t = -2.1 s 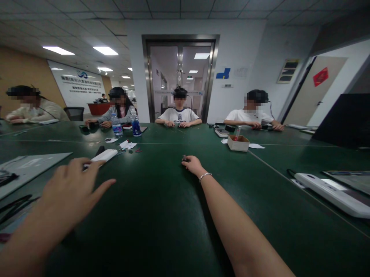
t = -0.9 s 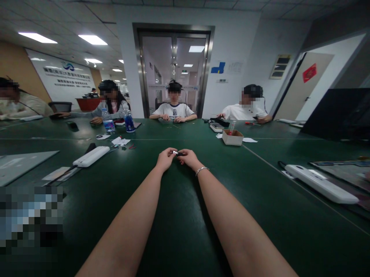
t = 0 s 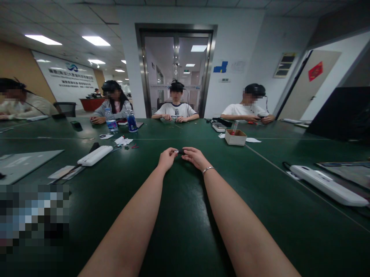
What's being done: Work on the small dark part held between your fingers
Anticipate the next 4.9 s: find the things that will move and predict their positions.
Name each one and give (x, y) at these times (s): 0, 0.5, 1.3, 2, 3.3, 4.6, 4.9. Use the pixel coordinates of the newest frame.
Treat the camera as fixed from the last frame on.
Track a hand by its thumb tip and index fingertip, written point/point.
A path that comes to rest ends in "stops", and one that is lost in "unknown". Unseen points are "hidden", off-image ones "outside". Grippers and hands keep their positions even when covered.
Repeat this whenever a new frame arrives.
left hand: (176, 153)/(178, 151) (176, 152)/(178, 154) (176, 148)/(176, 159) (175, 148)/(174, 160) (178, 150)/(174, 140) (197, 153)/(201, 150) (176, 147)/(176, 147)

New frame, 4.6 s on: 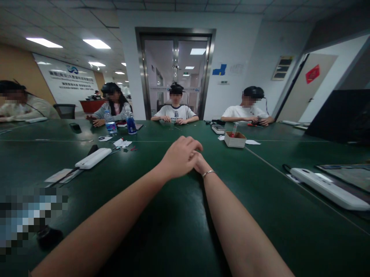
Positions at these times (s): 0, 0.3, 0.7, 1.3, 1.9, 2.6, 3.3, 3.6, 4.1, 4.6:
left hand: (196, 156)/(200, 153) (176, 150)/(175, 150) (176, 153)/(178, 158) (174, 154)/(177, 154) stops

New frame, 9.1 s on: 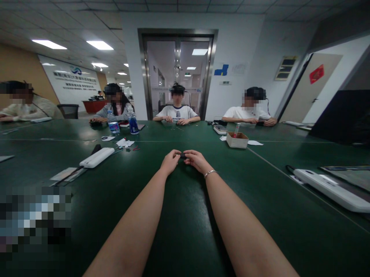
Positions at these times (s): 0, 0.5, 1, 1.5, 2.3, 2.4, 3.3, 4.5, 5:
right hand: (185, 155)/(184, 153) (185, 155)/(184, 153) (185, 156)/(185, 152) (184, 154)/(185, 154) (184, 154)/(185, 155) (184, 154)/(185, 155) (185, 154)/(184, 155) (184, 155)/(186, 155) (179, 161)/(183, 158)

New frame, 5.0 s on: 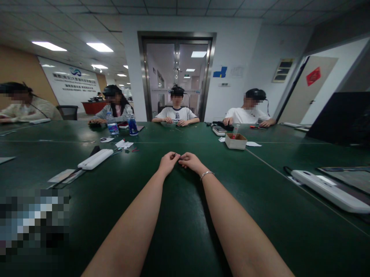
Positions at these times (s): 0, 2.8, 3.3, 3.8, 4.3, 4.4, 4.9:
small dark plastic part: (180, 158) (148, 177) (166, 168) (176, 160) (182, 157) stops
left hand: (180, 156)/(179, 157) (150, 175)/(148, 175) (167, 169)/(166, 166) (177, 158)/(176, 157) (181, 155)/(180, 153) stops

